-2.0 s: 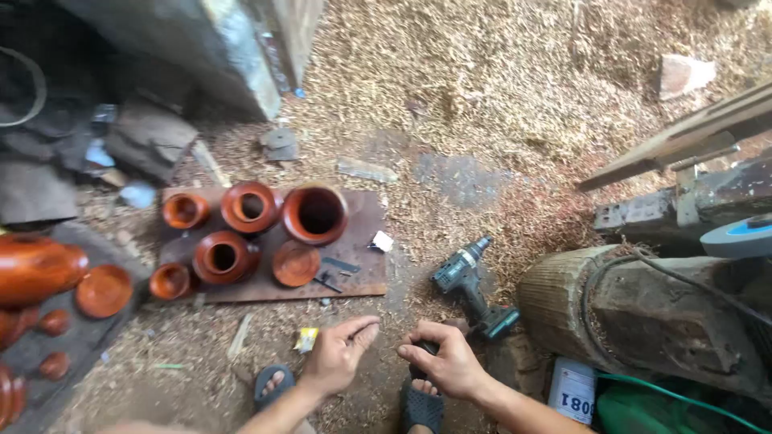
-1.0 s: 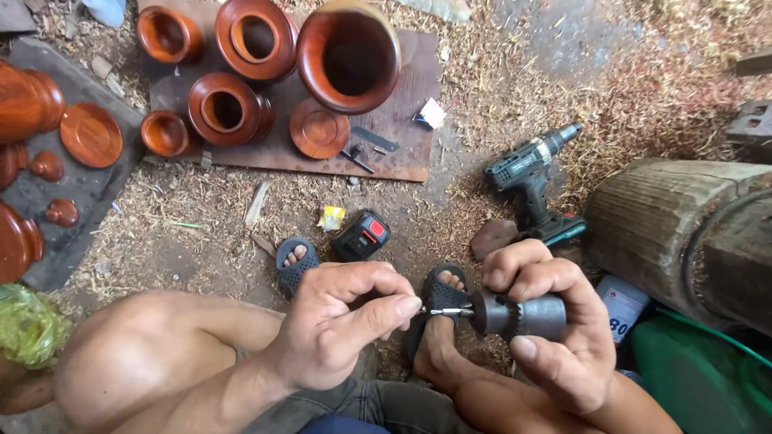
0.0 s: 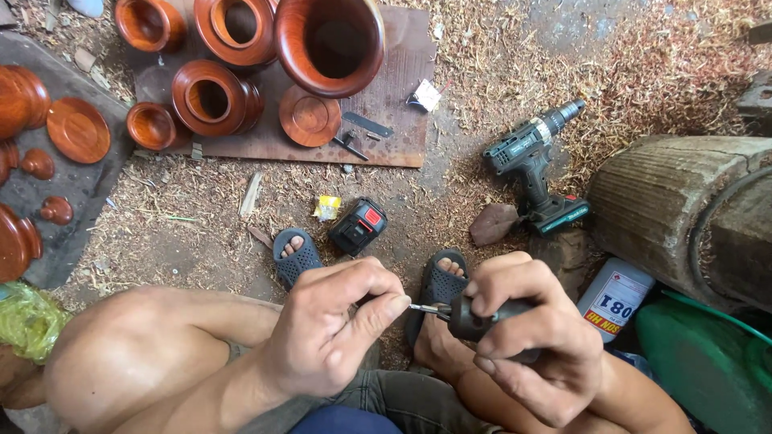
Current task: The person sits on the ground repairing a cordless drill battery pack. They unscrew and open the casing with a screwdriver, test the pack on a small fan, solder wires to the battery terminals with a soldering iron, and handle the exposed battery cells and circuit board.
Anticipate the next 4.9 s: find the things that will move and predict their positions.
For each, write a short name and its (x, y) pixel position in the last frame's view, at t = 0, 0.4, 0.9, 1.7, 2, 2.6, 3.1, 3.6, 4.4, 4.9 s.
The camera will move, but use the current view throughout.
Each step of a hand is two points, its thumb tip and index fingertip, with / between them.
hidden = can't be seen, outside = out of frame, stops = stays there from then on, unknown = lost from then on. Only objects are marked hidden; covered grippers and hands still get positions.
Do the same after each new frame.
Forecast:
black drill chuck with screwdriver bit: (492, 325) (456, 152) (381, 119) (379, 108) stops
black battery cover with red latch: (358, 224) (358, 224) (358, 224) (288, 206) (281, 175) (273, 184) stops
drill battery pack with cells and circuit board: (356, 231) (356, 231) (356, 231) (356, 231) (348, 224) (338, 277) (317, 264) (320, 274) (252, 387) outside
left hand: (397, 300)/(393, 301) (346, 145)/(347, 153) (376, 196)/(349, 173) (304, 212)/(275, 189) (269, 166)/(272, 158) (314, 236)/(373, 246) (303, 251)/(357, 210) (273, 302)/(355, 225) outside/(289, 293) outside/(230, 347)
right hand: (488, 358)/(492, 339) (471, 140)/(460, 145) (384, 139)/(389, 109) (401, 219)/(369, 173) (381, 211)/(341, 193) (391, 275)/(336, 230) (365, 241)/(363, 221) (385, 134)/(388, 132) (416, 185)/(416, 168) outside/(285, 400)

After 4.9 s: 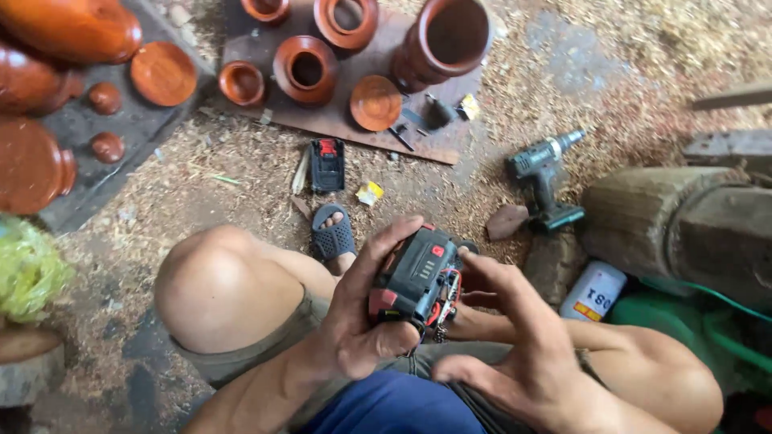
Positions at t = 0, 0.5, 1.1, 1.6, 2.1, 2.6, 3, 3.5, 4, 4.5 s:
drill battery pack with cells and circuit board: (417, 281) (424, 260) (442, 256) (438, 257) (445, 268) (453, 259) (458, 267) (469, 346) (422, 327) (471, 317)
left hand: (408, 345)/(413, 221) (407, 291)/(416, 206) (424, 267)/(418, 191) (411, 282)/(409, 192) (418, 318)/(408, 217) (405, 285)/(401, 191) (445, 322)/(423, 215) (449, 358)/(433, 275) (405, 368)/(413, 248) (435, 328)/(461, 265)
right hand: (435, 379)/(464, 258) (436, 324)/(452, 263) (464, 320)/(480, 265) (469, 328)/(485, 271) (494, 334)/(505, 270) (487, 332)/(513, 272) (456, 336)/(500, 282) (457, 431)/(499, 356) (660, 398)/(665, 388) outside

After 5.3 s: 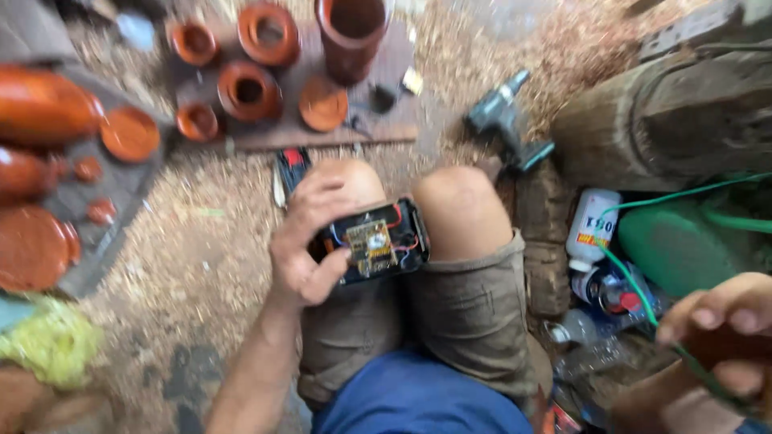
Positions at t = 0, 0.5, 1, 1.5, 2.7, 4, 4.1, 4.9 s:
drill battery pack with cells and circuit board: (372, 242) (373, 230) (378, 226) (376, 226) (377, 226) (377, 228) (378, 229) (376, 207)
soldering iron with wooden handle: outside (712, 318) (570, 335) (536, 315) (478, 298) (633, 329) (628, 327) (461, 301)
left hand: (348, 252)/(350, 206) (400, 274)/(344, 203) (404, 275)/(352, 204) (401, 272)/(350, 205) (403, 268)/(352, 207) (380, 244)/(368, 238) (387, 245)/(375, 241) (383, 220)/(368, 229)
right hand: (735, 377)/(743, 323) (673, 383)/(696, 322) (669, 365)/(628, 358) (611, 383)/(593, 337) (556, 363)/(556, 319) (607, 383)/(633, 354) (613, 392)/(637, 357) (528, 361)/(537, 326)

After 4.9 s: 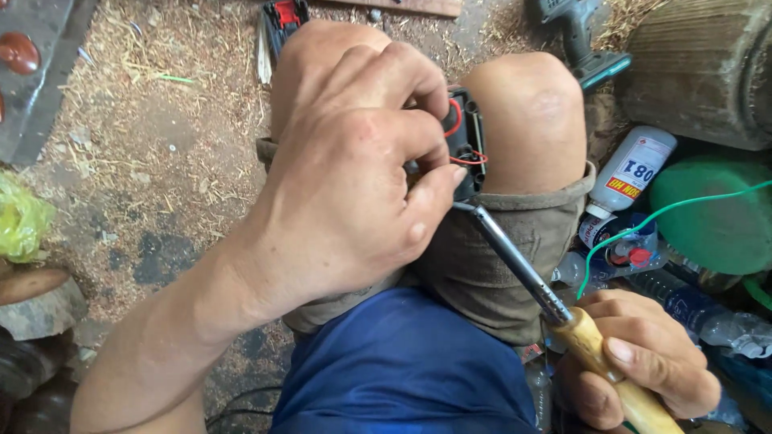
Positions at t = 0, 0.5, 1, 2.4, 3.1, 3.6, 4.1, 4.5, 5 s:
drill battery pack with cells and circuit board: (449, 145) (442, 140) (442, 139) (439, 135) (427, 140) (409, 155) (393, 178) (388, 176) (387, 175)
soldering iron with wooden handle: (566, 319) (561, 315) (562, 317) (570, 319) (614, 343) (630, 314) (653, 274) (628, 266) (629, 269)
left hand: (458, 169)/(433, 180) (456, 166)/(431, 177) (452, 167)/(430, 176) (454, 167)/(430, 179) (457, 159)/(427, 165) (402, 204)/(394, 180) (435, 244)/(454, 219) (441, 237)/(459, 209) (441, 234)/(461, 205)
right hand: (595, 371)/(631, 343) (583, 370)/(609, 326) (583, 367)/(617, 328) (586, 375)/(624, 333) (655, 371)/(637, 365) unknown

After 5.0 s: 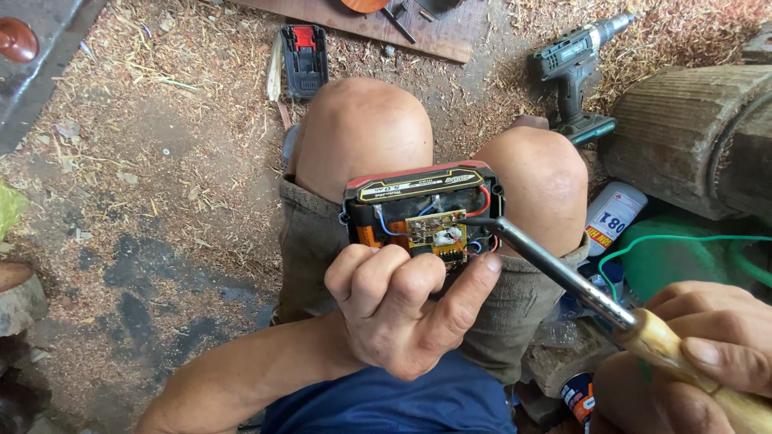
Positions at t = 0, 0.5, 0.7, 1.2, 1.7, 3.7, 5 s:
drill battery pack with cells and circuit board: (422, 216) (424, 216) (423, 215) (423, 214) (416, 222) (242, 68) (350, 123)
soldering iron with wooden handle: (630, 323) (626, 321) (623, 319) (623, 319) hidden hidden (486, 90)
left hand: (467, 277)/(494, 255) (468, 278)/(489, 253) (467, 278)/(487, 252) (466, 278)/(487, 253) (379, 287)/(296, 230) (122, 49)/outside (257, 169)/(315, 26)
right hand: (680, 370)/(678, 345) (668, 387)/(680, 343) (668, 379)/(680, 340) (666, 379)/(671, 345) (771, 340)/(740, 330) outside (428, 218)/(453, 131)

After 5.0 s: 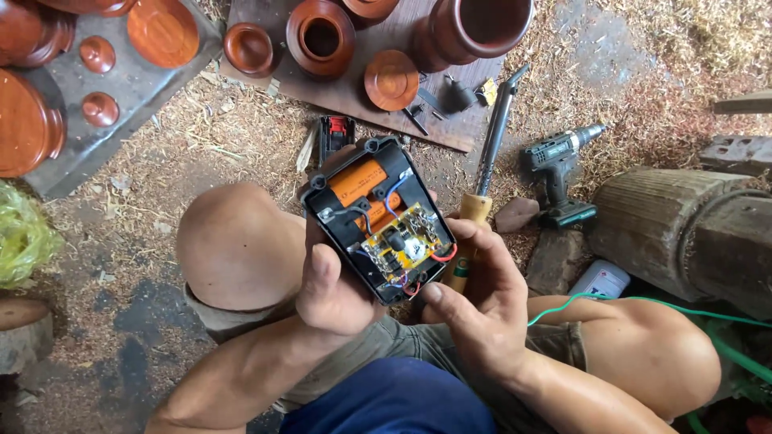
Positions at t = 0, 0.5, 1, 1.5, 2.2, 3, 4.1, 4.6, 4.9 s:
drill battery pack with cells and circuit board: (380, 222) (379, 228) (380, 241) (361, 236) (360, 224) (341, 155) (401, 242) (425, 263) outside
soldering iron with wooden handle: (479, 199) (480, 202) (534, 204) (613, 201) (603, 210) outside hidden hidden hidden
left hand: (321, 257)/(360, 153) (315, 262)/(375, 152) (317, 288)/(362, 164) (309, 270)/(352, 159) (305, 252)/(352, 148) (302, 26)/(356, 56) (340, 227)/(414, 193) (356, 215)/(413, 177) outside
right hand: (431, 293)/(453, 226) (417, 298)/(445, 233) (495, 273)/(496, 249) (570, 262)/(586, 257) (568, 251)/(606, 228) outside unknown

